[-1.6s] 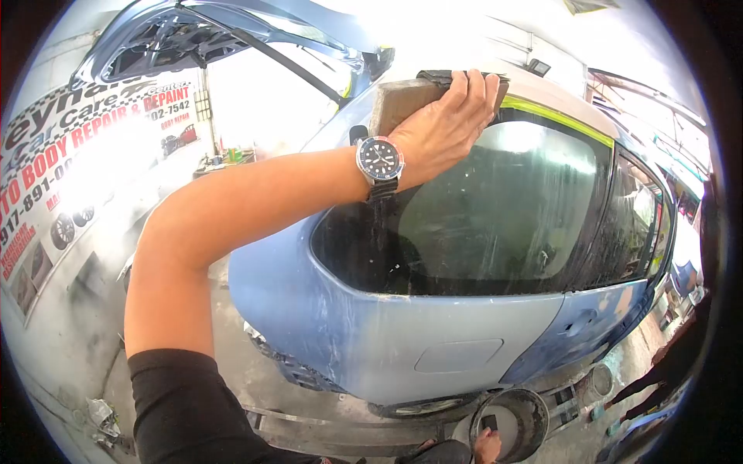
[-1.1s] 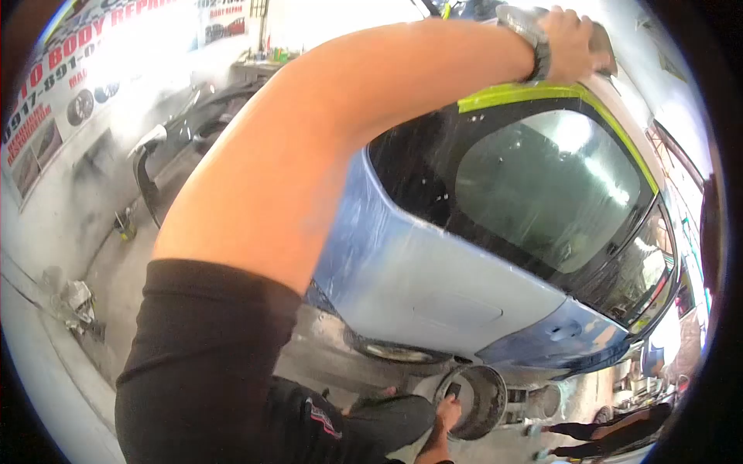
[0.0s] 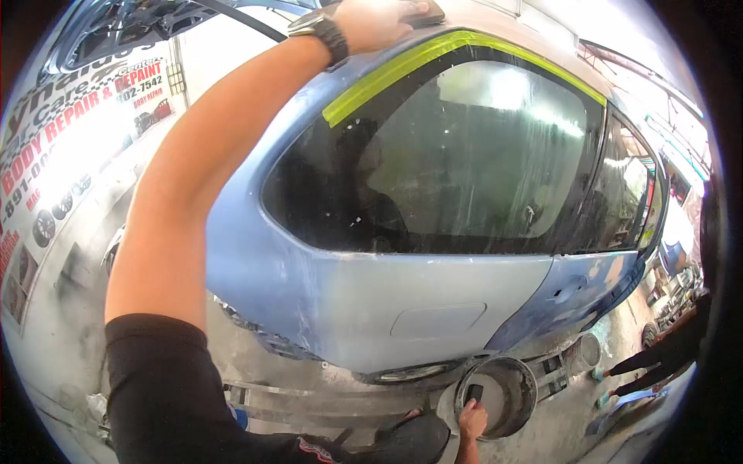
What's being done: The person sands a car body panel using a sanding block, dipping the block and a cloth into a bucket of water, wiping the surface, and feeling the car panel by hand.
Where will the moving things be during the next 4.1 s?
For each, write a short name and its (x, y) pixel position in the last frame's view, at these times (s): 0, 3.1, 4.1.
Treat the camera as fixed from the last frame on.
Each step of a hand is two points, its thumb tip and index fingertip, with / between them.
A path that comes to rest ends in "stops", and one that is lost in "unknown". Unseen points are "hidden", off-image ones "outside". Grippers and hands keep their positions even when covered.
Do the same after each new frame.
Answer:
long brown sanding block: (369, 19) hidden (354, 20)

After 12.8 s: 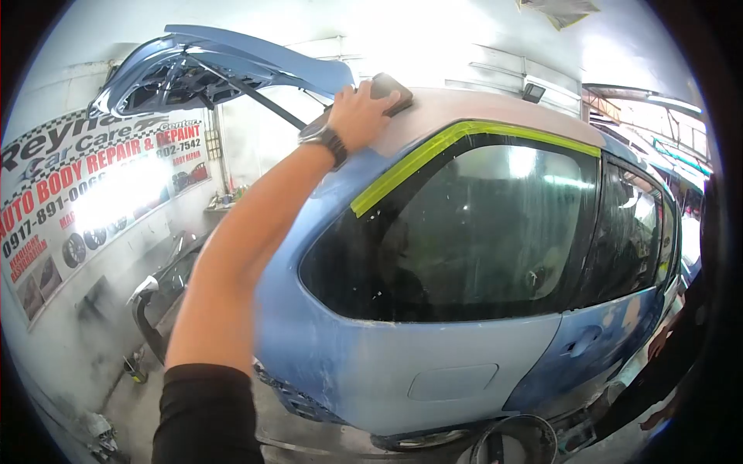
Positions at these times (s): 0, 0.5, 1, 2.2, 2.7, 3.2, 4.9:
long brown sanding block: (362, 108) (354, 127) (371, 143) (425, 111) (412, 113) (354, 141) hidden
left hand: (377, 125)/(395, 99) (377, 139)/(397, 113) (396, 150)/(417, 129) (441, 129)/(459, 111) (429, 127)/(446, 107) (373, 150)/(394, 126) unknown

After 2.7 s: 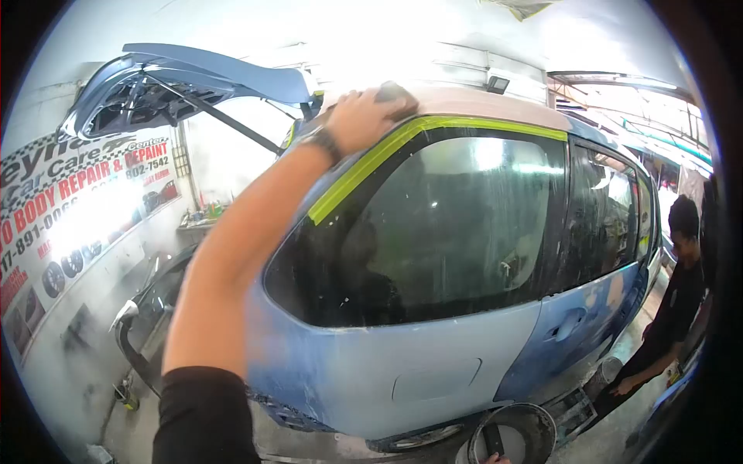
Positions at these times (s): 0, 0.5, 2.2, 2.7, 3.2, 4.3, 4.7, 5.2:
long brown sanding block: (365, 114) (306, 148) hidden (372, 109) (374, 117) (347, 125) (339, 130) (282, 195)
left hand: (383, 126)/(399, 104) (326, 155)/(345, 129) unknown

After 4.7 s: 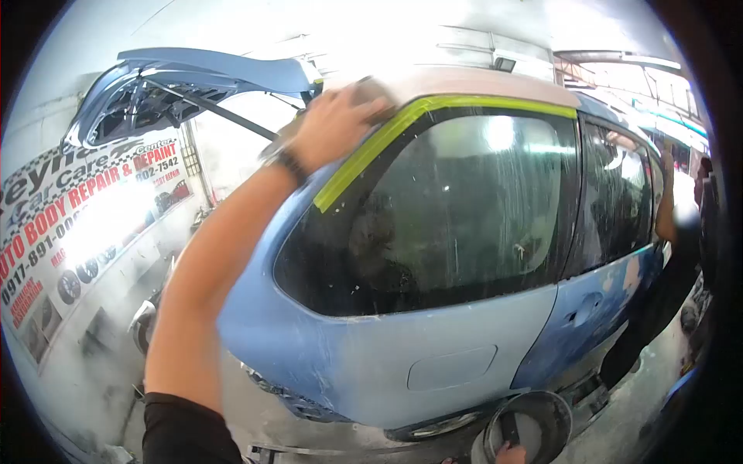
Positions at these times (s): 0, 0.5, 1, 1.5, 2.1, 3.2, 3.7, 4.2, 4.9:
long brown sanding block: (339, 116) (285, 185) (297, 209) (351, 139) (355, 109) (356, 87) (331, 130) (336, 112) (332, 124)
left hand: (367, 128)/(383, 102) (310, 202)/(316, 164) (289, 184)/(295, 163) (248, 216)/(234, 197) (247, 213)/(240, 211) stops
right hand: (506, 443)/(509, 450) (504, 403)/(506, 404) (291, 171)/(313, 167) (326, 123)/(351, 89) (333, 92)/(357, 70) (330, 79)/(357, 63) (313, 126)/(334, 96) (320, 113)/(339, 86) (317, 118)/(335, 90)

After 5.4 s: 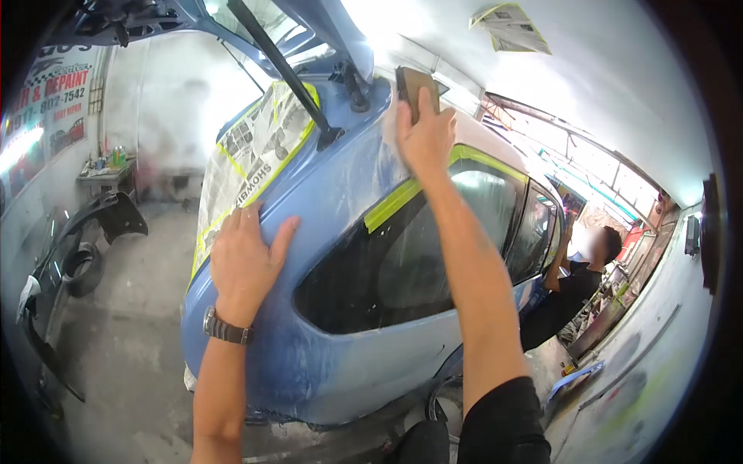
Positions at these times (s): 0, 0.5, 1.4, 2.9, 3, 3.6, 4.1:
long brown sanding block: (418, 113) (431, 102) (408, 139) (417, 118) (403, 136) (435, 102) (430, 114)
right hand: (402, 109)/(426, 91) (414, 97)/(438, 84) (396, 134)/(420, 112) (399, 116)/(422, 98) (392, 130)/(416, 109) (417, 95)/(440, 84) (411, 117)/(433, 101)

